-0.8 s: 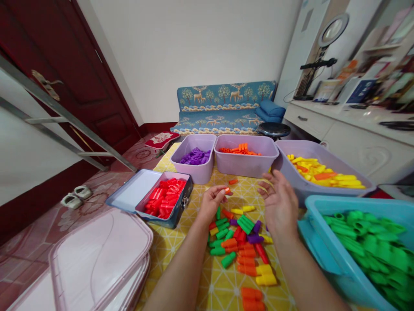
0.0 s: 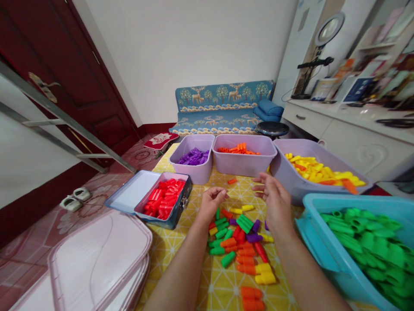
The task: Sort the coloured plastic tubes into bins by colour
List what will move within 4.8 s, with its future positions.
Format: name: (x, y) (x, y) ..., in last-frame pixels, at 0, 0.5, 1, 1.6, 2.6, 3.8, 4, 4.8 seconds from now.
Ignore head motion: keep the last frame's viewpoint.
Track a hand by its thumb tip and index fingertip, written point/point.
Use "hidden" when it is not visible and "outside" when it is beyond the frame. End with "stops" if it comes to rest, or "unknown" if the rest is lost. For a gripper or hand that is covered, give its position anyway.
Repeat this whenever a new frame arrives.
orange plastic tube: (349, 186) (411, 244) stops
yellow plastic tube: (237, 211) (233, 208) (228, 195) (228, 190) (229, 195) hidden hidden hidden
yellow plastic tube: (248, 207) (242, 207) (238, 197) (236, 205) (234, 201) hidden hidden hidden
teal bin of green tubes: (364, 248) (364, 248) (364, 248) (364, 248) (364, 248) (364, 248) (370, 249) (399, 252)
left hand: (227, 191)/(228, 194) (237, 213)/(240, 203) (230, 194)/(230, 190) (229, 194)/(228, 188) (227, 192)/(229, 190) (231, 195)/(232, 193) (234, 198)/(235, 196) (318, 216)/(329, 215)
right hand: (266, 180)/(259, 175) (244, 211)/(242, 209) (236, 198)/(237, 191) (235, 204)/(232, 195) (233, 197)/(230, 192) unknown

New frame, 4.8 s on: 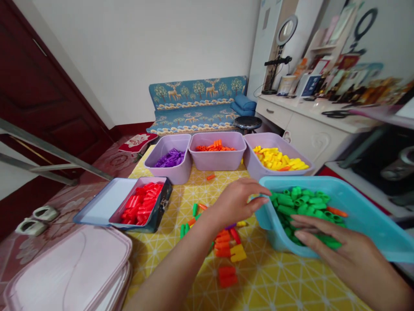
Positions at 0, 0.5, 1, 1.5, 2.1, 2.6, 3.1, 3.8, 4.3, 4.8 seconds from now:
orange plastic tube: (337, 212) (337, 212) (319, 197) (301, 183) (237, 198) (216, 139) hidden hidden hidden hidden
row of joined green tubes: (221, 214) (221, 214) (221, 214) (221, 214) (221, 214) (221, 214) (222, 214) (222, 213) (208, 199) (229, 181)
teal bin of green tubes: (317, 216) (317, 218) (308, 216) stops
left hand: (268, 200)/(276, 197) (307, 214)/(320, 203) (302, 219)/(316, 209) (301, 198)/(304, 199) (221, 202)/(225, 202) (217, 209)/(220, 207) (216, 209)/(220, 207) (216, 208)/(219, 205) (207, 201)/(208, 191) (199, 195)/(205, 194)
right hand: (297, 231)/(292, 217) (354, 209)/(341, 206) (336, 198)/(334, 209) unknown

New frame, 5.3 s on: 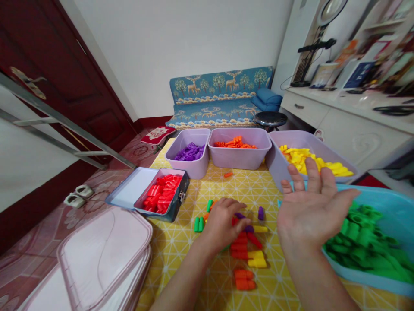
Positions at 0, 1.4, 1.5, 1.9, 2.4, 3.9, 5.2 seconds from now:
pile of mixed coloured tubes: (241, 237) (221, 199) (224, 198) (230, 195) (226, 196) (226, 194) (222, 194)
left hand: (252, 222)/(249, 209) (225, 210)/(208, 190) (230, 204)/(216, 186) (228, 197)/(227, 187) (225, 194)/(226, 188) (234, 212)/(234, 199) (231, 222)/(234, 226)
right hand: (363, 190)/(327, 162) (236, 192)/(236, 184) (236, 193)/(235, 184) (232, 199)/(233, 186) (237, 198)/(235, 194) (245, 191)/(246, 190) (246, 191)/(245, 190)

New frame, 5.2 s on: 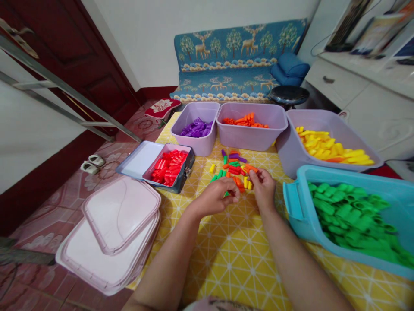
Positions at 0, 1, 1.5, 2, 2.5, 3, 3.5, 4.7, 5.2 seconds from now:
bunch of orange tubes: (251, 168) (250, 169) (249, 169) (243, 171) (237, 173) (235, 172) (251, 116) hidden hidden
red plastic tubes: (235, 170) (235, 170) (235, 170) hidden hidden hidden hidden (183, 155) hidden
left hand: (235, 199)/(238, 202) (240, 215)/(242, 218) (300, 204)/(302, 207) unknown

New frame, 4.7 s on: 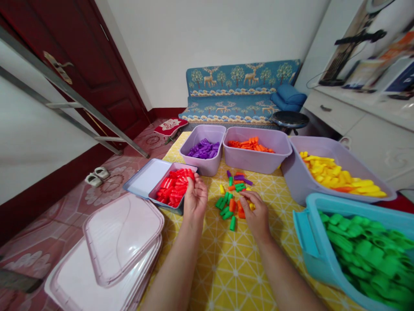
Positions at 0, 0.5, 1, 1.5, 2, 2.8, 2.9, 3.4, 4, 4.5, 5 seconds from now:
pile of mixed coloured tubes: (234, 200) (234, 200) (236, 201) (234, 204) (234, 205) (241, 207) stops
pair of green tubes: hidden hidden hidden hidden (235, 198) (259, 190) (285, 186) (395, 221) hidden hidden hidden
pair of green tubes: hidden hidden hidden hidden hidden hidden hidden hidden (228, 204) (227, 203) (224, 186)
left hand: (191, 176)/(195, 174) (182, 179)/(195, 177) (226, 205)/(234, 192) (229, 202)/(234, 193) (230, 196)/(235, 194) (234, 197)/(237, 196) (233, 198)/(237, 197) (234, 198)/(237, 197) (216, 186)/(226, 185) (226, 207)/(229, 200) (225, 192)/(223, 186)
right hand: (243, 198)/(240, 194) (243, 198)/(239, 196) (243, 199)/(243, 192) (242, 202)/(239, 197) (236, 201)/(235, 192) (264, 190)/(264, 184) (287, 188)/(288, 185) outside/(410, 200) (245, 198)/(240, 191) (251, 204)/(246, 198) (246, 199)/(245, 191)

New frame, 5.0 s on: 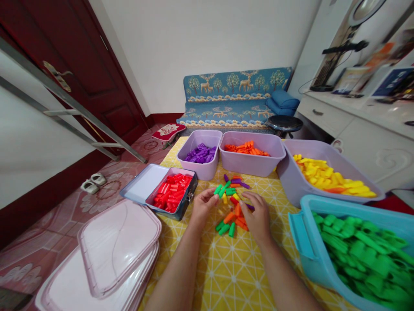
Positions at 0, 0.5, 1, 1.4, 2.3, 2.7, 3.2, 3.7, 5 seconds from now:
pile of mixed coloured tubes: (234, 211) (234, 211) (234, 211) (234, 211) (234, 211) (234, 211) (234, 211) (234, 211) (235, 219)
pair of green tubes: (221, 190) (231, 202) (347, 213) hidden hidden hidden hidden hidden hidden
purple plastic tube: (250, 206) (250, 206) (250, 206) (249, 206) (241, 200) (237, 199) (226, 191) (210, 152) hidden
left hand: (221, 196)/(220, 190) (230, 205)/(229, 199) (234, 208)/(234, 205) (232, 231)/(237, 213) (230, 202)/(226, 188) (235, 205)/(231, 196) (226, 194)/(225, 189) (217, 165)/(212, 153) (234, 205)/(239, 195)
right hand: (243, 202)/(241, 195) (235, 206)/(233, 200) (337, 208)/(317, 195) (250, 206)/(244, 198) (244, 199)/(243, 192) (243, 199)/(241, 195) (246, 200)/(244, 194) (249, 200)/(245, 196) (239, 207)/(235, 195)

